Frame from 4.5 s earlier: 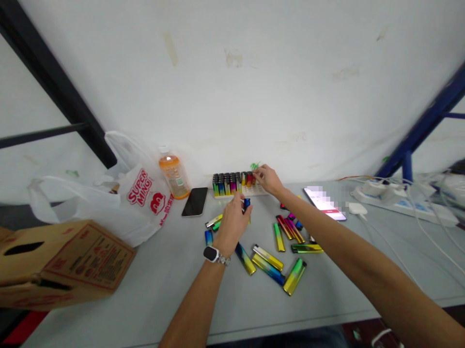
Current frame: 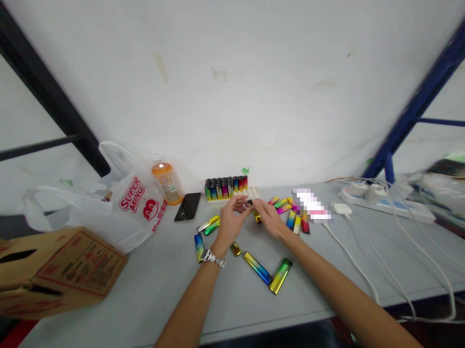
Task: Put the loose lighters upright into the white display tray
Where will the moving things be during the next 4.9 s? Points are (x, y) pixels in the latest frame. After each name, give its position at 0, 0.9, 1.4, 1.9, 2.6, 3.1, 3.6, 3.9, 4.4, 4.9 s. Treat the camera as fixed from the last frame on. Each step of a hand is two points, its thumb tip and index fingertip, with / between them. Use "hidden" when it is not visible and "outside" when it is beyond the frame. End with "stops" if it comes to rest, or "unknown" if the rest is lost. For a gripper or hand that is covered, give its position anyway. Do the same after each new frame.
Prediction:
silver and gold lighter: (251, 207) (262, 208) (267, 205) (266, 204) (249, 183) stops
green and gold lighter: (258, 217) (258, 217) (258, 217) (245, 218) (244, 213) (240, 207) (245, 205) (255, 205) (261, 209) (262, 199)
left hand: (253, 207)/(247, 199) (248, 209)/(249, 207) (245, 222)/(261, 212) (247, 218)/(250, 217) (242, 219)/(249, 213) (243, 212)/(243, 198) (248, 205)/(243, 200) (252, 209)/(247, 200) (249, 210)/(250, 212) (248, 210)/(250, 212)
right hand: (253, 201)/(248, 211) (261, 198)/(262, 214) (269, 191)/(265, 212) (267, 192)/(261, 204) (249, 181)/(248, 179) (252, 184)/(248, 175) (253, 185)/(246, 202) (255, 193)/(255, 214) (261, 197)/(259, 215) unknown

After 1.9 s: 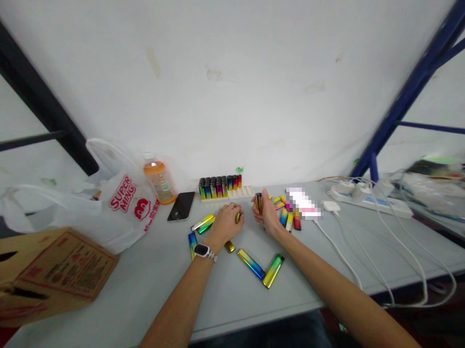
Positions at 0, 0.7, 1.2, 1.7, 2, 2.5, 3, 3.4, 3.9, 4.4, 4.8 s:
silver and gold lighter: (259, 202) (243, 182) stops
green and gold lighter: (238, 216) (238, 211) (234, 205) (239, 203) (248, 203) (254, 206) (256, 197) (257, 190) (252, 178) (247, 180) (248, 179)
blue and gold lighter: (230, 246) (230, 246) (230, 246) (230, 246) (230, 246) (230, 246) (230, 246) (230, 246) (230, 246) (235, 229) (235, 225)
left hand: (241, 216)/(244, 215) (236, 217)/(243, 211) (237, 211)/(237, 196) (242, 203)/(236, 198) (246, 207)/(241, 198) (242, 208)/(244, 209) (241, 208)/(243, 210) (243, 204)/(244, 205) (237, 216)/(244, 217) (230, 216)/(240, 214) (227, 230)/(237, 227)
right hand: (260, 190)/(254, 202) (243, 180)/(241, 177) (246, 183)/(242, 174) (247, 184)/(240, 200) (248, 191)/(248, 211) (254, 195)/(252, 213) unknown

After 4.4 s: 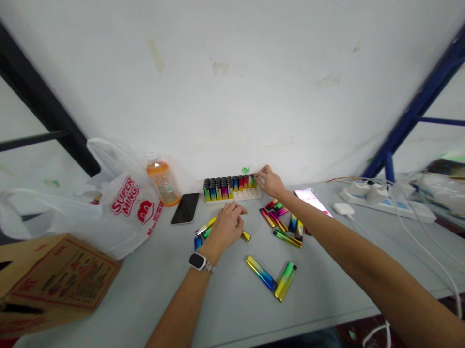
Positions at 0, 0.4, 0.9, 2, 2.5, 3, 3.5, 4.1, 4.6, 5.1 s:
blue and gold lighter: (245, 236) (244, 231) (246, 209) (269, 208) (270, 208) (266, 207) (255, 189) (246, 183) stops
red and gold lighter: (267, 217) (267, 217) (267, 217) (267, 217) (267, 217) (267, 217) (267, 217) (267, 217) (265, 210) (256, 201)
left hand: (238, 219)/(248, 217) (235, 234)/(245, 231) (251, 210)/(244, 194) (249, 209)/(249, 221) (252, 213)/(252, 225) (255, 218)/(254, 227) (255, 219)/(254, 229) (255, 220)/(254, 229) (253, 218)/(253, 227) (251, 215)/(251, 224)
right hand: (257, 179)/(254, 175) (259, 188)/(256, 175) (260, 200)/(256, 209) (261, 202)/(262, 205) (262, 205)/(263, 198) (256, 205)/(263, 204) (256, 188)/(254, 183) (247, 182)/(245, 179) (260, 210)/(264, 206) (255, 198)/(259, 198)

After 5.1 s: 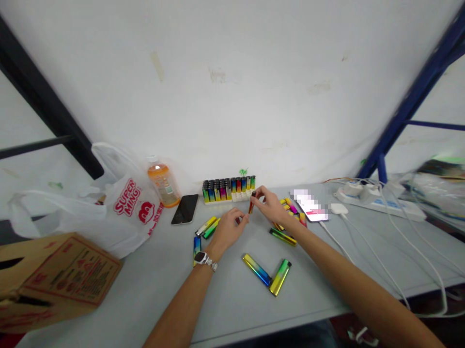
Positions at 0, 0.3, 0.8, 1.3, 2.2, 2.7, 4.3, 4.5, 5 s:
red and gold lighter: (253, 202) (258, 206) (262, 209) (266, 209) (258, 203) (250, 188) (249, 184) stops
silver and gold lighter: (206, 226) (206, 226) (206, 226) (206, 226) (206, 226) (217, 223) (249, 218) (256, 205) (265, 208)
green and gold lighter: (211, 228) (211, 228) (211, 228) (211, 228) (211, 228) (218, 228) (223, 225) (233, 225) (240, 226)
left hand: (248, 216)/(248, 224) (248, 216)/(248, 224) (251, 217)/(250, 226) (251, 218)/(251, 227) (247, 223)/(240, 214) (249, 225)/(244, 213) (242, 223)/(241, 207) (242, 223)/(240, 211) (251, 226)/(251, 218)
right hand: (252, 199)/(256, 199) (260, 193)/(257, 194) (260, 200)/(260, 203) (267, 195)/(261, 203) (256, 196)/(257, 196) (251, 188)/(252, 185) (251, 221)/(255, 219) (256, 211)/(259, 210) (264, 196)/(261, 215)

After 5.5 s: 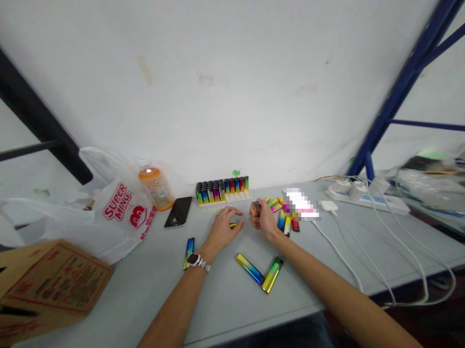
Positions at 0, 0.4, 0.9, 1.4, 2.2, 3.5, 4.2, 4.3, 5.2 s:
silver and gold lighter: (257, 208) (256, 210) (253, 206) (249, 189) (246, 184) stops
green and gold lighter: (233, 225) (233, 225) (230, 224) (232, 212) (235, 212) (248, 201) (253, 208) (253, 208) (247, 200)
left hand: (242, 221)/(243, 217) (242, 228)/(242, 221) (226, 230)/(233, 223) (235, 217)/(239, 211) (235, 213)/(236, 211) (232, 205)/(229, 207) (236, 209)/(237, 213) (237, 210)/(237, 213) (238, 215)/(239, 219)
right hand: (256, 196)/(254, 214) (256, 197)/(254, 213) (249, 199)/(250, 198) (248, 187)/(247, 184) (248, 181)/(244, 182) (244, 199)/(247, 199) (244, 204)/(248, 216) (244, 204)/(249, 217) (240, 200)/(238, 193)

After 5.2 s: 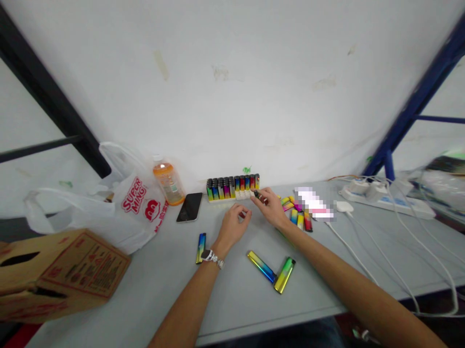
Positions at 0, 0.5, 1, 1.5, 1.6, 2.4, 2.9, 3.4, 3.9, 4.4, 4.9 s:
green and gold lighter: (259, 197) (238, 187) (234, 188) stops
blue and gold lighter: (201, 247) (201, 247) (201, 247) (201, 247) (201, 247) hidden hidden hidden (237, 219) (227, 213) (227, 218)
blue and gold lighter: (262, 267) (262, 267) (262, 267) (262, 267) (262, 267) (267, 250) hidden hidden hidden hidden hidden
bunch of rainbow lighters: (296, 214) (296, 214) (296, 214) (296, 214) (296, 214) (288, 215) (291, 216) (277, 215) (266, 217) (262, 215) (260, 215)
left hand: (250, 212)/(251, 216) (250, 215)/(250, 219) (250, 215)/(250, 219) (250, 215)/(250, 219) (250, 215)/(251, 219) (237, 218)/(242, 212) (265, 207)/(264, 203) (265, 213)/(271, 206) (271, 231)/(267, 210) (256, 216)/(256, 207) (252, 215)/(258, 212)
right hand: (252, 197)/(250, 190) (239, 185)/(236, 185) (238, 185)/(233, 181) (236, 189)/(232, 178) (236, 192)/(234, 178) (245, 215)/(241, 207) (269, 200)/(265, 195) (268, 207)/(266, 203) (267, 206)/(270, 200) (276, 211)/(267, 198) (267, 219)/(261, 214)

